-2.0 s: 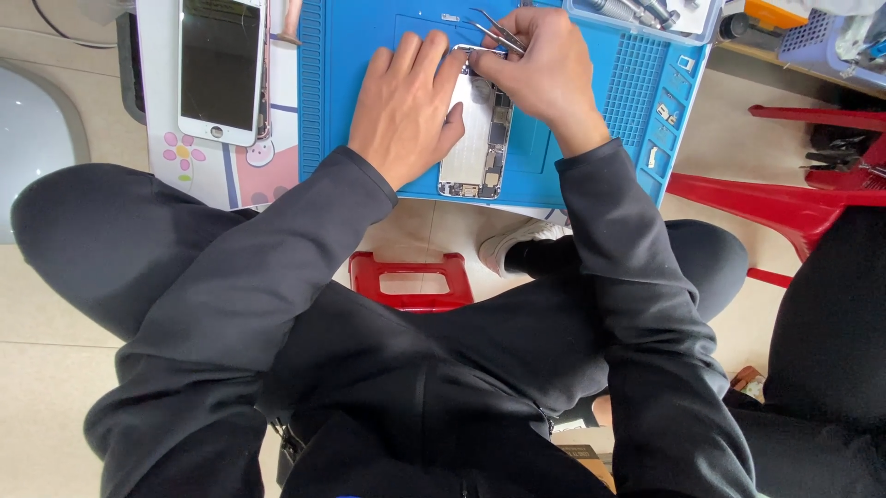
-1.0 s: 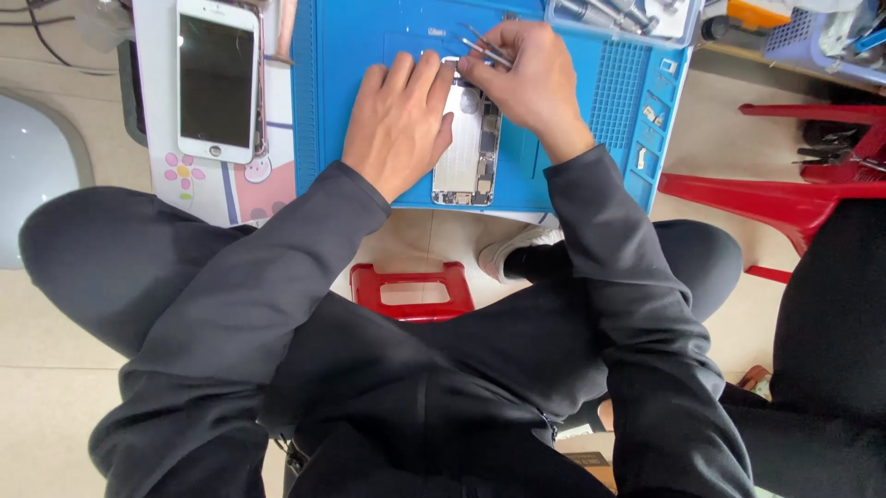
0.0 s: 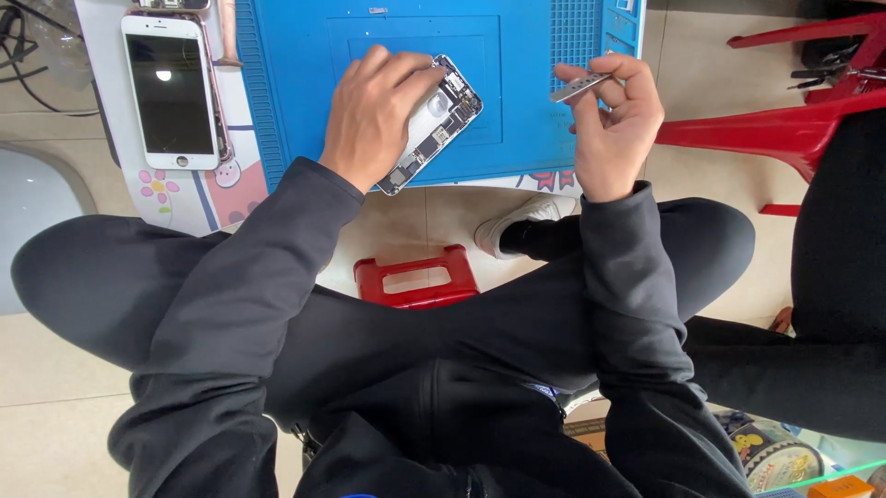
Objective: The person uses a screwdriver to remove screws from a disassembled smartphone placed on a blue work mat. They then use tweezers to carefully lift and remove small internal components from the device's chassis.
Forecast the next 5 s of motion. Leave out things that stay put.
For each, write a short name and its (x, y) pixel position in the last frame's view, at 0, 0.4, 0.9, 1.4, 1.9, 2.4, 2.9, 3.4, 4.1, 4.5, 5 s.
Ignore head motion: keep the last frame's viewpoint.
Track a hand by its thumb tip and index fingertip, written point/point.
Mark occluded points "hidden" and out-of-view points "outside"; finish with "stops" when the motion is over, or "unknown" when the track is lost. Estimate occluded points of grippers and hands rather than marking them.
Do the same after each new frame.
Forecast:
opened smartphone chassis: (425, 125) (422, 120) (401, 119) stops
curved metal tweezers: (581, 86) (592, 79) (551, 78) (520, 85) (509, 85) (507, 88) (506, 90) (505, 86) (505, 81) (533, 46) outside
left hand: (414, 85)/(440, 69) (463, 157)/(455, 87) (441, 154)/(449, 83) (454, 139)/(451, 88) (455, 134)/(452, 83) (456, 134)/(451, 84) (455, 133)/(452, 84) (452, 129)/(452, 83) (452, 130)/(451, 84) (451, 130)/(448, 87) (445, 127)/(437, 101)
right hand: (583, 85)/(593, 73) (567, 73)/(554, 70) (524, 72)/(520, 75) (497, 81)/(491, 101) (488, 84)/(486, 99) (486, 87)/(483, 97) (485, 87)/(482, 98) (484, 86)/(481, 99) (481, 79)/(483, 102) (501, 41)/(494, 54) outside/(390, 12)

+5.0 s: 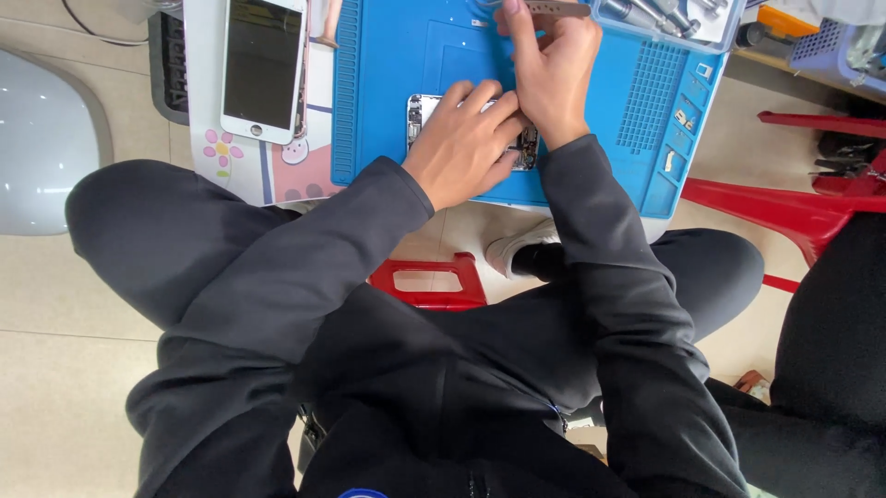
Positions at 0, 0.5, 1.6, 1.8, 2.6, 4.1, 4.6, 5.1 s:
opened smartphone chassis: (472, 133) (470, 132) (475, 133) (483, 134) (500, 137) (473, 136) stops
curved metal tweezers: (543, 8) outside (601, 139) (605, 148) (612, 201) (619, 130) (597, 129) (595, 127)
left hand: (516, 148)/(516, 122) (517, 149)/(512, 115) (522, 135)/(534, 136) (532, 138)/(546, 142) (545, 156)/(554, 156) (533, 157)/(541, 122) stops
right hand: (514, 1)/(498, 28) outside (575, 127)/(564, 133) (582, 140)/(570, 143) (579, 173)/(574, 174) (600, 121)/(592, 116) (575, 121)/(563, 125) (574, 122)/(567, 119)

